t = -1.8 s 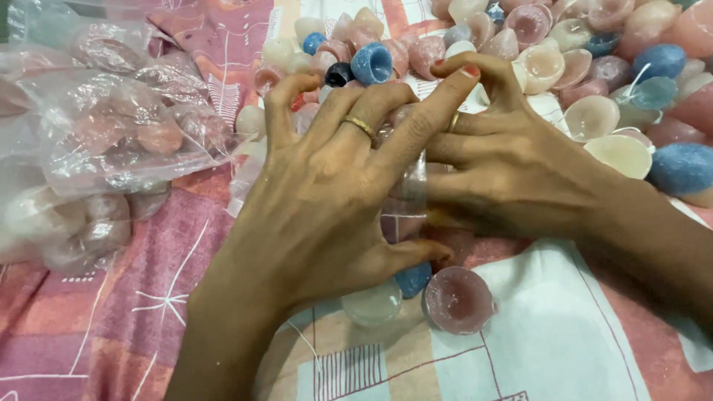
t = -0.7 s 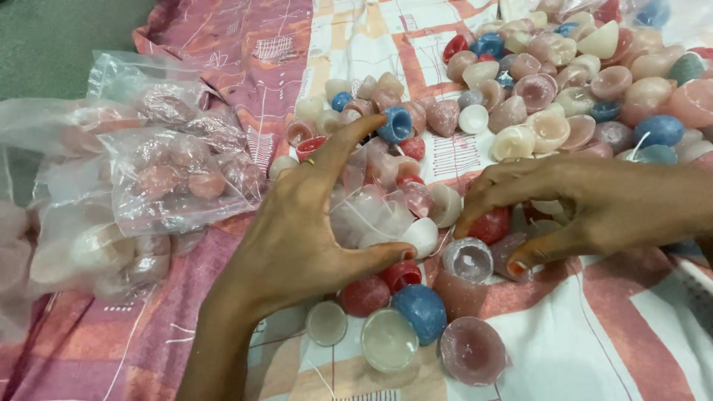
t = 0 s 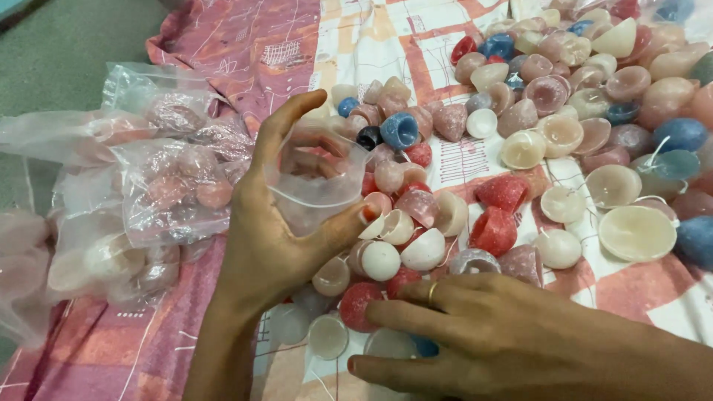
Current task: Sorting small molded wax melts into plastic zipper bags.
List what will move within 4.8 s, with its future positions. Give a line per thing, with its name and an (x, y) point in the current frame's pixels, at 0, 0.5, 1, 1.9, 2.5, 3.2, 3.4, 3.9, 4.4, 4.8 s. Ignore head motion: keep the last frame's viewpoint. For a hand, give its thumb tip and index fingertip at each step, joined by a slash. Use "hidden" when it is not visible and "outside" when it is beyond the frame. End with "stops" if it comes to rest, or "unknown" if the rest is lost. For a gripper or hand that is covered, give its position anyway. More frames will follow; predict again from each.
clear zipper bag: (317, 180) (297, 184) (283, 185) (286, 183) (341, 189) (341, 190) (349, 192) (367, 202) (356, 204) (322, 202)
blue wax melt: (423, 345) (422, 350) (546, 115) (482, 165) stops
cream wax melt: (390, 348) (386, 390) (492, 138) (444, 142) stops
red cone wax melt: (360, 305) (360, 305) (360, 305) hidden hidden (471, 233) (469, 187) (474, 169) (377, 209) (325, 229)
pinkish red wax melt: hidden (359, 302) (359, 302) (369, 305) (376, 308) (422, 222) (430, 130) (378, 181) (336, 222) (308, 209)
left hand: (370, 213)/(317, 98) (366, 203)/(305, 101) (352, 195)/(290, 80) (360, 196)/(289, 81) (399, 226)/(347, 113) (393, 227)/(343, 112) (403, 234)/(356, 106) (414, 243)/(379, 119) (404, 209)/(374, 114) (302, 138)/(325, 116)
right hand: (441, 395)/(362, 361) outside/(379, 357) (497, 186)/(473, 122) (377, 347)/(344, 290) (424, 347)/(371, 301) (455, 283)/(417, 220) (458, 229)/(451, 127) (461, 205)/(474, 118) (429, 174)/(411, 111) (429, 258)/(413, 238)

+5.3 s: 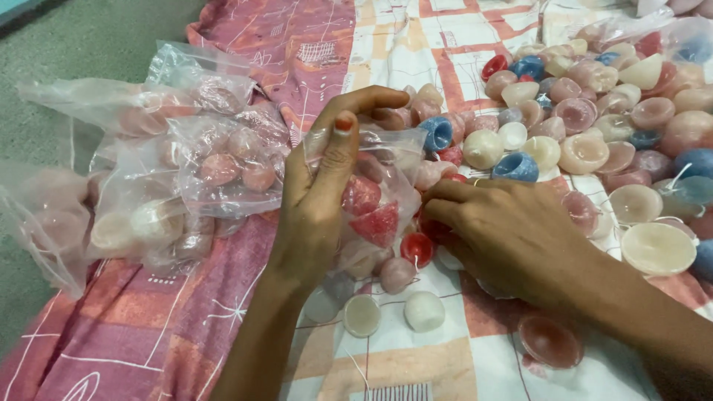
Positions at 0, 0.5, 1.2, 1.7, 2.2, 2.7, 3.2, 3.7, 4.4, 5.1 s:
clear zipper bag: (377, 189) (379, 219) (392, 258) (433, 201) (422, 228) (418, 211) (452, 199) (439, 201) (423, 190) (435, 197)
red cone wax melt: (377, 224) (369, 242) (360, 283) hidden hidden hidden hidden (428, 233) (405, 225) (419, 229)
pinkish red wax melt: (360, 195) (359, 215) hidden hidden hidden hidden hidden hidden hidden hidden
red cup wax melt: (417, 248) (423, 255) (518, 162) (589, 151) (467, 191) (432, 201) (442, 203) (452, 205) (438, 203) (452, 213)
pinkish red wax melt with wick: hidden hidden (470, 156) (530, 131) (419, 241) (397, 228) (429, 222) (409, 212) (391, 196) (403, 203)
left hand: (342, 117)/(400, 103) (366, 134)/(393, 178) (398, 218)/(397, 206) (407, 169)/(421, 147) (412, 175)/(430, 144) (394, 160)/(403, 140) (490, 242)/(444, 169) (417, 193)/(410, 176) (399, 150)/(387, 126) (409, 178)/(400, 172)
right hand: (440, 240)/(430, 222) (422, 277)/(424, 251) (483, 183)/(493, 124) (526, 170)/(567, 123) (449, 226)/(444, 165) (452, 245)/(440, 185) (480, 185)/(487, 166) (494, 170)/(493, 139) (497, 162)/(488, 153) (486, 179)/(484, 161)

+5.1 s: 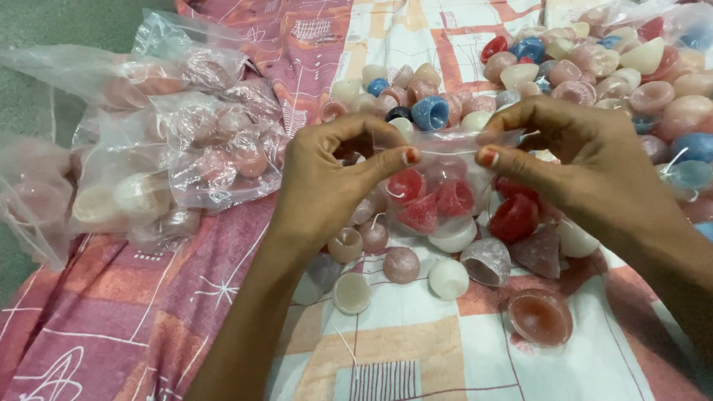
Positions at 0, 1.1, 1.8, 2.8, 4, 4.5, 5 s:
clear zipper bag: (437, 180) (431, 193) (439, 184) (471, 164) (485, 169) (285, 60) (229, 80)
red cone wax melt: (419, 214) (409, 220) (403, 223) (437, 213) (449, 219) hidden hidden
red cup wax melt: (453, 198) (444, 209) (439, 206) (471, 195) (485, 198) hidden hidden
pinkish red wax melt with wick: (403, 186) hidden hidden (422, 186) (432, 191) hidden hidden
left hand: (410, 160)/(402, 154) (435, 172)/(431, 154) (432, 167)/(423, 146) (423, 156)/(418, 154) (439, 166)/(439, 154) (217, 55)/(214, 45) (280, 98)/(299, 114)
right hand: (489, 164)/(488, 145) (476, 170)/(476, 160) (484, 160)/(494, 159) (507, 142)/(509, 155) (529, 130)/(526, 139) unknown

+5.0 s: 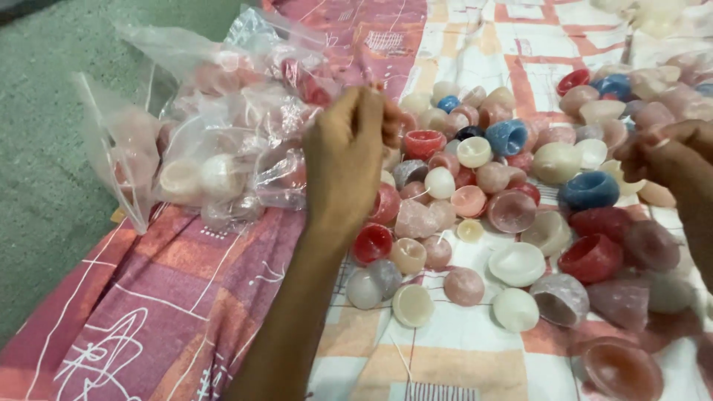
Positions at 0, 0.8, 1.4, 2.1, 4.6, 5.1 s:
left hand: (373, 95)/(384, 112) (570, 217)/(542, 169) (433, 184)/(417, 153) (467, 206)/(440, 182) (433, 163)/(435, 180) (464, 149)/(458, 164)

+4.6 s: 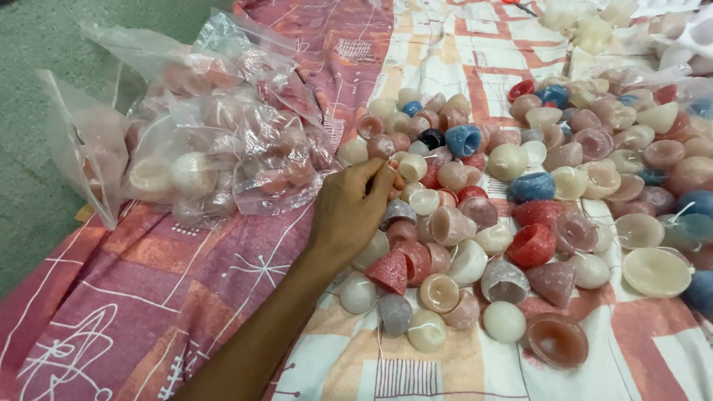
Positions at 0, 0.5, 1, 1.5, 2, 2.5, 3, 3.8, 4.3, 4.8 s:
clear zipper bag: hidden hidden (555, 177) (463, 125) (450, 130) (447, 152) (455, 139) (437, 144) (458, 185) (450, 219)
left hand: (394, 167)/(397, 182) (420, 154)/(416, 168) (500, 187)/(495, 190) (428, 153)/(413, 175) (469, 160)/(412, 145) (453, 193)/(451, 182) (443, 175)/(445, 162) (454, 169)/(447, 164) (511, 240)/(485, 155) (470, 293)/(496, 162)

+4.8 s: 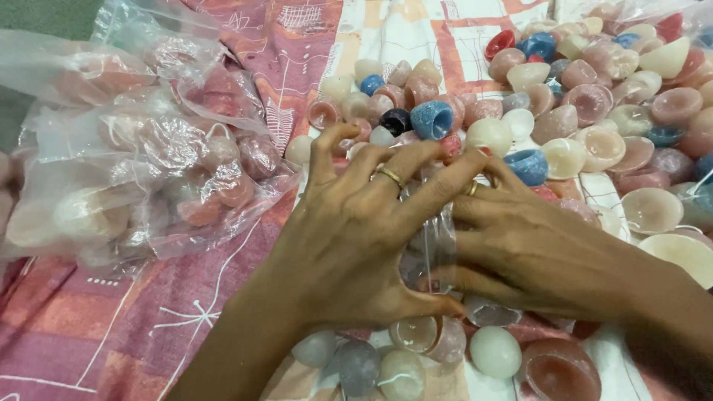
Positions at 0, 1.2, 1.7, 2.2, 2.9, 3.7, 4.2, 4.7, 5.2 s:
clear zipper bag: (429, 228) (404, 209) (399, 206) (392, 204) (386, 180) (412, 201) (433, 222) (294, 175) (299, 172)
mauve cone wax melt: (564, 314) (564, 314) (564, 314) (564, 314) (564, 314) (565, 301) (483, 280) (289, 233) (288, 213)
pale pink wax melt: hidden hidden hidden (462, 202) (418, 188) (430, 218) hidden hidden hidden
left hand: (463, 325)/(479, 154) (443, 286)/(428, 142) (443, 284)/(427, 135) (440, 285)/(422, 137) (429, 236)/(404, 106) (453, 292)/(436, 129) (481, 303)/(463, 138) (304, 125)/(313, 40) (291, 115)/(303, 35)
right hand: (448, 284)/(449, 265) (475, 262)/(431, 228) (490, 223)/(468, 187) (477, 230)/(473, 174) (504, 208)/(484, 185) (603, 315)/(586, 257) (514, 241)/(485, 208) (505, 235)/(469, 196) (384, 366)/(326, 331)

